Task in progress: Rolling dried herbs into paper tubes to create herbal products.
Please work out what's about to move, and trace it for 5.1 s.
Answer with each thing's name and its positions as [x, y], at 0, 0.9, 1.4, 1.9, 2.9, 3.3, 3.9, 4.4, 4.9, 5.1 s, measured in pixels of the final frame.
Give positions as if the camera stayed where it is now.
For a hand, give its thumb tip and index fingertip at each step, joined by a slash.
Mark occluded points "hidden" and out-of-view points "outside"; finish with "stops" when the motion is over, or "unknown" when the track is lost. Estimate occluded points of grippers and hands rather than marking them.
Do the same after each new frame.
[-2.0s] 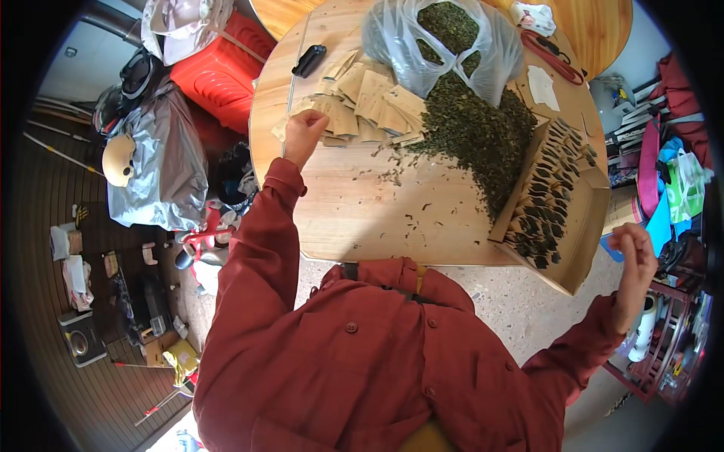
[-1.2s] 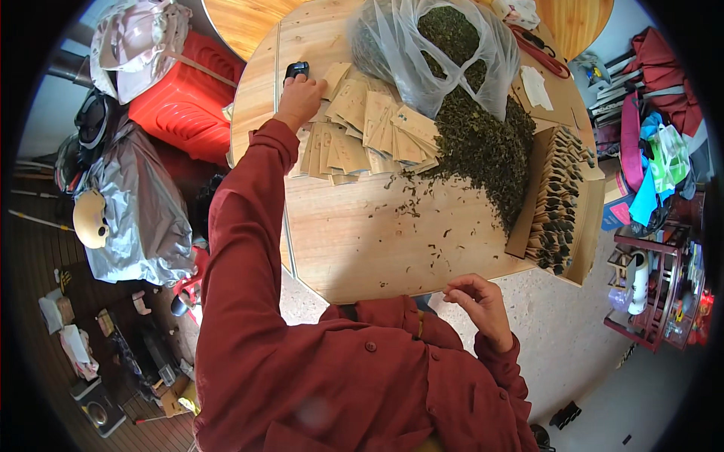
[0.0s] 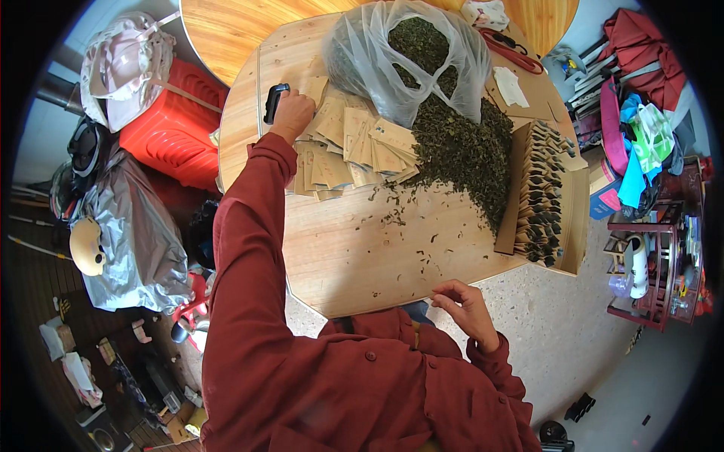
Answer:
kraft paper pouch: [313, 89] [423, 264] [435, 253] [431, 263] [423, 272] [421, 274] [409, 272] [395, 270] [381, 259] [384, 259]
clear plastic scoop: hidden hidden hidden hidden hidden hidden hidden [425, 210] [442, 200] [466, 193]
left hand: [308, 106]/[305, 109] [408, 240]/[420, 240] [421, 278]/[413, 227] [427, 275]/[423, 236] [404, 275]/[413, 248] [404, 283]/[414, 252] [397, 279]/[398, 250] [390, 278]/[384, 248] [377, 269]/[370, 240] [382, 269]/[372, 239]
right hand: [437, 299]/[436, 292] [421, 279]/[397, 239] [414, 268]/[411, 234] [416, 277]/[414, 243] [435, 264]/[421, 253] [414, 266]/[407, 264] [407, 259]/[396, 259] [429, 233]/[429, 215] [450, 206]/[443, 207] [471, 195]/[464, 199]

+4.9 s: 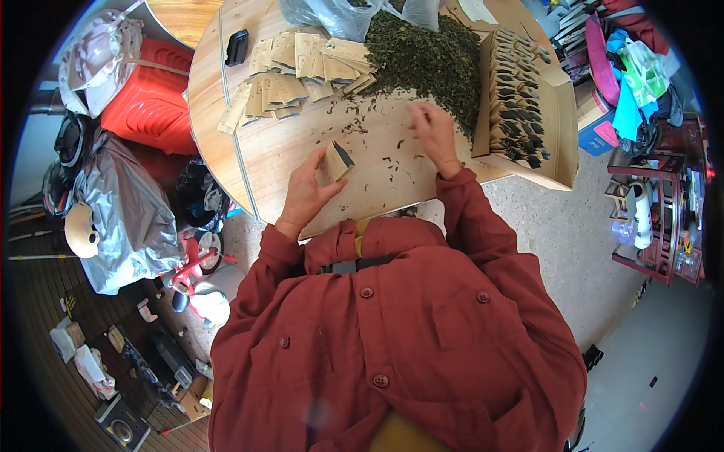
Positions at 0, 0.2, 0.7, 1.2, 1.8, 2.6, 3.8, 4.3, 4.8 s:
kraft paper pouch: [337, 162] [340, 161] [352, 133] [368, 130] [369, 138] [365, 135] [371, 126] [370, 132] [361, 128]
clear plastic scoop: [405, 105] [432, 98] [430, 92] [395, 118] [385, 132] [417, 107] [396, 118] [382, 123] [404, 126]
left hand: [342, 180]/[330, 150] [345, 178]/[332, 149] [353, 153]/[343, 124] [364, 148]/[358, 119] [367, 158]/[361, 126] [363, 155]/[356, 125] [370, 147]/[362, 118] [368, 150]/[360, 119] [369, 152]/[360, 125]
right hand: [413, 109]/[408, 113] [437, 98]/[431, 105] [450, 103]/[437, 100] [438, 124]/[419, 124] [398, 140]/[394, 132] [431, 108]/[422, 116] [431, 123]/[418, 125] [396, 142]/[389, 131] [422, 120]/[414, 127]

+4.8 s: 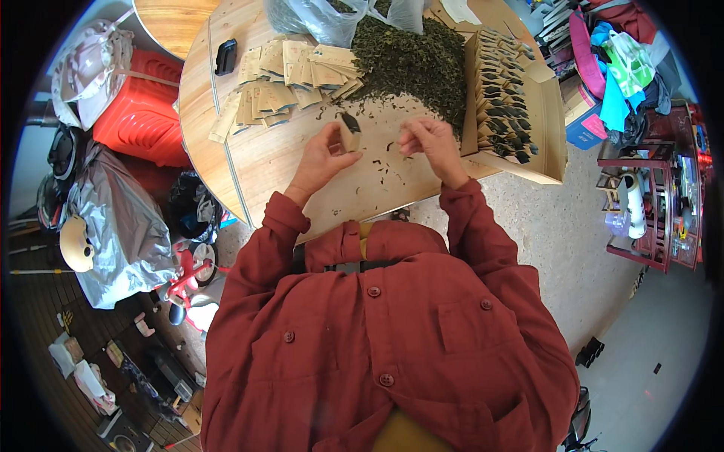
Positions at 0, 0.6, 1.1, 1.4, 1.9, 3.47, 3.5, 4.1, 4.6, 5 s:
kraft paper pouch: [350, 132] [345, 134] [353, 122] [356, 126] [357, 128] [356, 122] [355, 122] [363, 120] [366, 124] [362, 119]
clear plastic scoop: [391, 129] [400, 92] [400, 91] [381, 113] [368, 118] [430, 96] [429, 95] [389, 106] [378, 112] [401, 107]
left hand: [358, 156]/[348, 130] [352, 158]/[341, 130] [354, 144]/[344, 118] [357, 147]/[349, 118] [360, 151]/[349, 123] [364, 145]/[356, 118] [364, 144]/[356, 117] [366, 140]/[359, 108] [369, 142]/[360, 112] [375, 141]/[371, 109]
right hand: [409, 122]/[402, 129] [422, 86]/[415, 88] [434, 98]/[422, 95] [415, 113]/[403, 116] [383, 126]/[379, 115] [440, 97]/[436, 99] [441, 97]/[436, 98] [418, 114]/[409, 114] [389, 131]/[385, 120] [420, 116]/[413, 111]

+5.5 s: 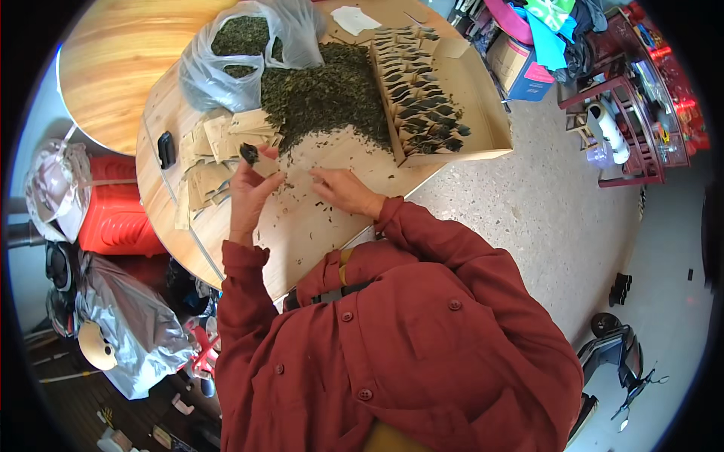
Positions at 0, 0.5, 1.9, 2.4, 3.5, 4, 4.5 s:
kraft paper pouch: [259, 160] [369, 169] [431, 51] [427, 49] [429, 49] [436, 48] hidden
left hand: [284, 173]/[271, 145] [363, 205]/[390, 162] [380, 242]/[390, 215] [386, 237]/[393, 214] [387, 235]/[395, 213] [386, 238]/[397, 218] [353, 232]/[361, 222]
right hand: [317, 186]/[314, 175] [416, 151]/[405, 135] [442, 53]/[438, 52] [437, 51]/[432, 48] [438, 52]/[436, 47] [453, 45]/[452, 42] [352, 160]/[345, 153]

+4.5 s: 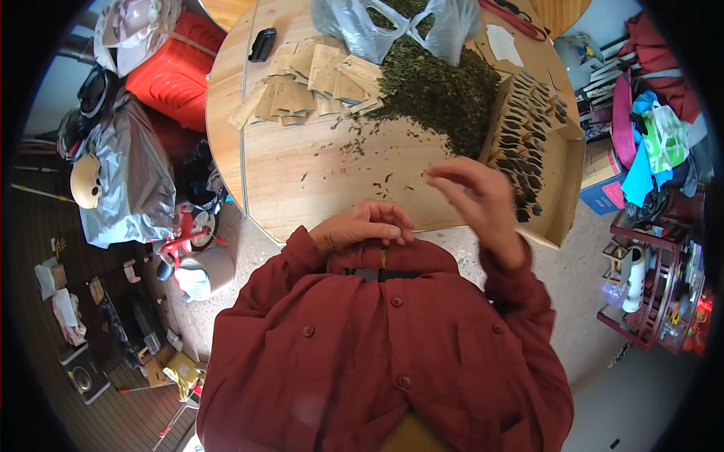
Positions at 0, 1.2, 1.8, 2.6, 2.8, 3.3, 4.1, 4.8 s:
kraft paper pouch: [247, 106] [245, 117] [255, 97] [335, 166] [343, 171] [366, 184] [353, 200] [328, 183]
left hand: [397, 233]/[407, 228] [284, 224]/[296, 216] [277, 209]/[282, 195] [333, 187]/[324, 155] [342, 191]/[337, 158] [355, 200]/[356, 167] [347, 211]/[349, 185] [332, 199]/[325, 171]
right hand: [442, 176]/[439, 165] [244, 125]/[249, 97] [250, 83]/[257, 84] [340, 142]/[332, 153] [355, 151]/[344, 158] [366, 186]/[355, 184] [356, 197]/[344, 195] [375, 168]/[375, 160]

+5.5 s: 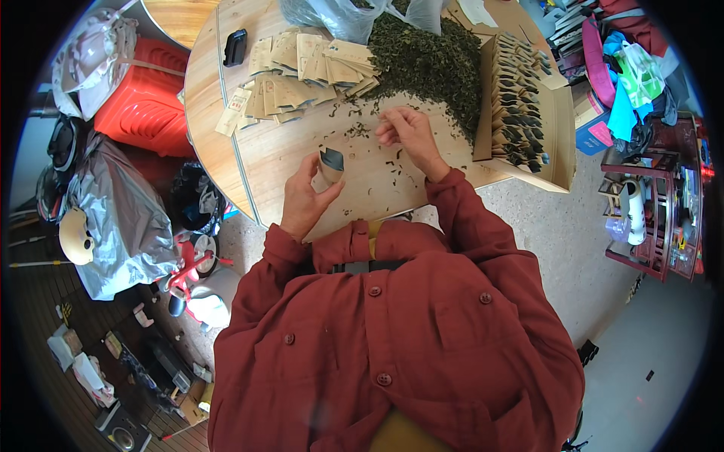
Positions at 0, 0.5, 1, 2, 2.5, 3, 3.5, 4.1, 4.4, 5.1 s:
kraft paper pouch: [330, 167] [329, 164] [354, 123] [356, 129] [364, 134] [371, 126] [372, 122] [368, 125] [362, 125] [368, 122]
clear plastic scoop: [368, 116] [403, 88] [405, 84] [401, 103] [453, 108] [443, 90] [396, 111] [399, 96] [413, 123] [423, 82]
left hand: [341, 183]/[324, 154] [341, 177]/[324, 149] [358, 145]/[344, 118] [358, 152]/[345, 123] [364, 156]/[353, 125] [370, 148]/[359, 119] [371, 144]/[360, 113] [368, 147]/[359, 119] [367, 149]/[359, 119] [371, 143]/[361, 115]
right hand: [389, 111]/[381, 119] [421, 82]/[413, 84] [443, 89]/[425, 87] [421, 111]/[418, 112] [454, 113]/[455, 118] [454, 108]/[448, 102] [427, 123]/[416, 119] [421, 106]/[418, 103] [433, 113]/[424, 124] [455, 91]/[441, 89]

